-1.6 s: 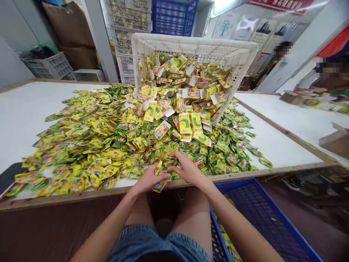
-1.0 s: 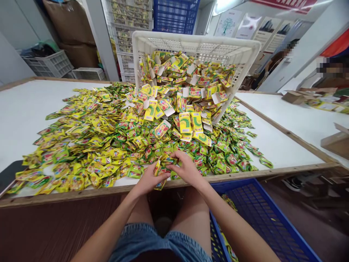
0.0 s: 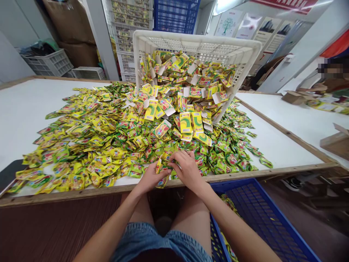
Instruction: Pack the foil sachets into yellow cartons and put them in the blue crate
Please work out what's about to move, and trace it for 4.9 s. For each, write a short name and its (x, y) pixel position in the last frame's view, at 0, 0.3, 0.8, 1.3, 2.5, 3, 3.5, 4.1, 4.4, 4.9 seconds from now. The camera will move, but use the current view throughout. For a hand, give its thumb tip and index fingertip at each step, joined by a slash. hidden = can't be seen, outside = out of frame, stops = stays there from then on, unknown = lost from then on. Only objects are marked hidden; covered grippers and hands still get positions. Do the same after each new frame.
yellow carton: (160, 173) (161, 173) (162, 169) (162, 165) (161, 167) (159, 171) (159, 171) hidden hidden hidden
yellow carton: (162, 129) (162, 129) (162, 129) (162, 129) (162, 129) (162, 129) (162, 129) (162, 129) (162, 128) (134, 160)
left hand: (170, 171)/(168, 167) (171, 171)/(170, 164) (172, 171)/(170, 164) (167, 162)/(165, 155) (159, 162)/(159, 154) (159, 163)/(159, 160) (158, 165)/(160, 163) (158, 170)/(158, 164) (148, 164)/(149, 162) (146, 166)/(144, 167)
right hand: (171, 163)/(171, 162) (172, 161)/(171, 161) (169, 160)/(171, 157) (170, 167)/(170, 156) (169, 162)/(167, 155) (163, 161)/(162, 160) (162, 166)/(160, 163) (206, 161)/(201, 156) (163, 133)/(165, 125) (142, 155)/(137, 155)

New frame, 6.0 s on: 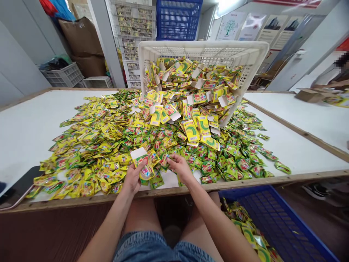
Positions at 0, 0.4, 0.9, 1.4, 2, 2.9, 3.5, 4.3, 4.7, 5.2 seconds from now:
yellow carton: (143, 164) (151, 171) (158, 171) (168, 170) (168, 174) (168, 173) (167, 178) (170, 177) hidden hidden
bunch of foil sachets: (165, 160) (164, 157) (173, 162) (172, 160) (171, 165) hidden hidden hidden hidden hidden
left hand: (147, 161)/(148, 156) (154, 165)/(156, 159) (162, 168)/(162, 164) (179, 172)/(177, 171) (177, 175)/(177, 171) (168, 174)/(162, 164) (168, 172)/(169, 171) (168, 175)/(166, 165) (167, 175)/(165, 168) (149, 164)/(159, 164)
right hand: (168, 159)/(168, 159) (167, 157)/(167, 158) (171, 160)/(172, 161) (175, 157)/(170, 156) (170, 163)/(169, 160) (175, 171)/(174, 164) (172, 173)/(170, 170) (180, 173)/(175, 169) (210, 157)/(207, 155) (166, 186)/(159, 181)

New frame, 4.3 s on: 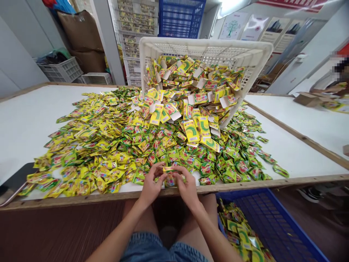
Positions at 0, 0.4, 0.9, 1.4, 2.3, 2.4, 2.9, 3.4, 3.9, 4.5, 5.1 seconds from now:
yellow carton: hidden hidden (155, 162) (142, 173) (147, 170) (148, 170) (162, 167) (163, 174) (164, 170) stops
bunch of foil sachets: hidden hidden hidden hidden (160, 157) (160, 157) (177, 152) (174, 159) (174, 161) (173, 162) (170, 165)
left hand: (166, 174)/(165, 165) (166, 175)/(164, 167) (148, 163)/(158, 163) (145, 170)/(144, 166) (152, 169)/(150, 160) (153, 170)/(151, 161) (166, 167)/(166, 163) (172, 176)/(171, 167) (175, 177)/(175, 171) stops
right hand: (179, 173)/(175, 169) (210, 158)/(207, 155) (165, 186)/(157, 180) (143, 148)/(153, 135) (163, 157)/(162, 156) (163, 160)/(163, 158) (180, 154)/(178, 149) (177, 161)/(176, 157) (178, 161)/(175, 156) (175, 164)/(174, 159) (174, 168)/(170, 164)

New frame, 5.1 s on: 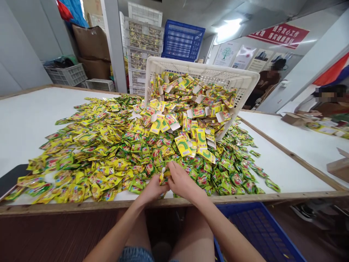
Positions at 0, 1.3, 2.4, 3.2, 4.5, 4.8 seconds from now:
yellow carton: (163, 180) (162, 181) (164, 182) (162, 186) (162, 186) (200, 192)
left hand: (171, 187)/(173, 179) (171, 187)/(171, 179) (164, 181)/(162, 176) (161, 179)/(162, 176) (161, 183)/(162, 176) (159, 182)/(155, 169)
right hand: (171, 178)/(167, 173) (164, 178)/(167, 180) (172, 178)/(168, 177) (167, 179)/(165, 177) (163, 186)/(163, 177) (204, 197)/(204, 183)

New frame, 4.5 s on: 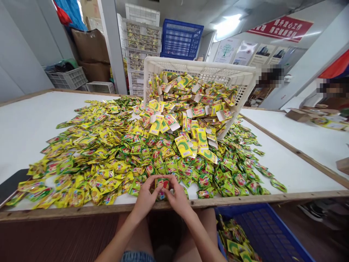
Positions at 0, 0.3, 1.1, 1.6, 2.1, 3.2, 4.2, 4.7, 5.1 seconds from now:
yellow carton: (162, 188) (201, 194) hidden hidden hidden hidden hidden hidden hidden
yellow carton: (183, 146) (183, 146) (179, 147) (129, 192) (122, 197) (142, 191) (151, 185) (157, 182) (159, 180)
bunch of foil sachets: hidden hidden hidden hidden (145, 159) (161, 177) (170, 171) (163, 172) (163, 174)
left hand: (162, 185)/(162, 177) (159, 184)/(155, 171) (154, 182)/(152, 172) (133, 184)/(138, 182) (126, 188)/(129, 181) (146, 181)/(144, 174) (160, 179)/(159, 176) (170, 181)/(168, 179) (171, 181)/(168, 178)
right hand: (164, 188)/(163, 178) (206, 199)/(205, 184) (178, 159)/(184, 149) (150, 170)/(148, 167) (144, 159)/(144, 160) (163, 177)/(165, 178) (172, 170)/(172, 167) (169, 170)/(164, 167) (169, 174)/(165, 169)

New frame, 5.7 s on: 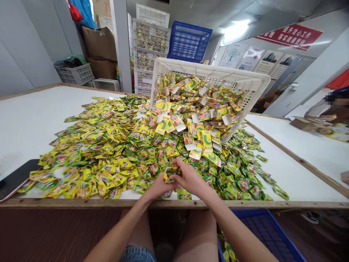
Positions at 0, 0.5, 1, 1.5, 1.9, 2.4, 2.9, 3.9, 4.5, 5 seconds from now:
yellow carton: (212, 157) (212, 157) (212, 157) (212, 157) (212, 157) (212, 157) (212, 157) (212, 157) (212, 157) (203, 161)
left hand: (180, 185)/(178, 183) (176, 184)/(174, 173) (167, 181)/(164, 173) (164, 179)/(165, 177) (165, 175)/(164, 175) (164, 175)/(163, 175) (162, 174)/(163, 175) (165, 186)/(160, 171) (164, 184)/(160, 172) (163, 187)/(160, 173)
right hand: (174, 176)/(172, 167) (172, 176)/(173, 180) (172, 178)/(169, 178) (170, 179)/(167, 176) (169, 175)/(168, 176) (169, 180)/(168, 175) (168, 180)/(167, 175) (169, 184)/(167, 175) (227, 175)/(229, 168) (206, 169)/(211, 164)

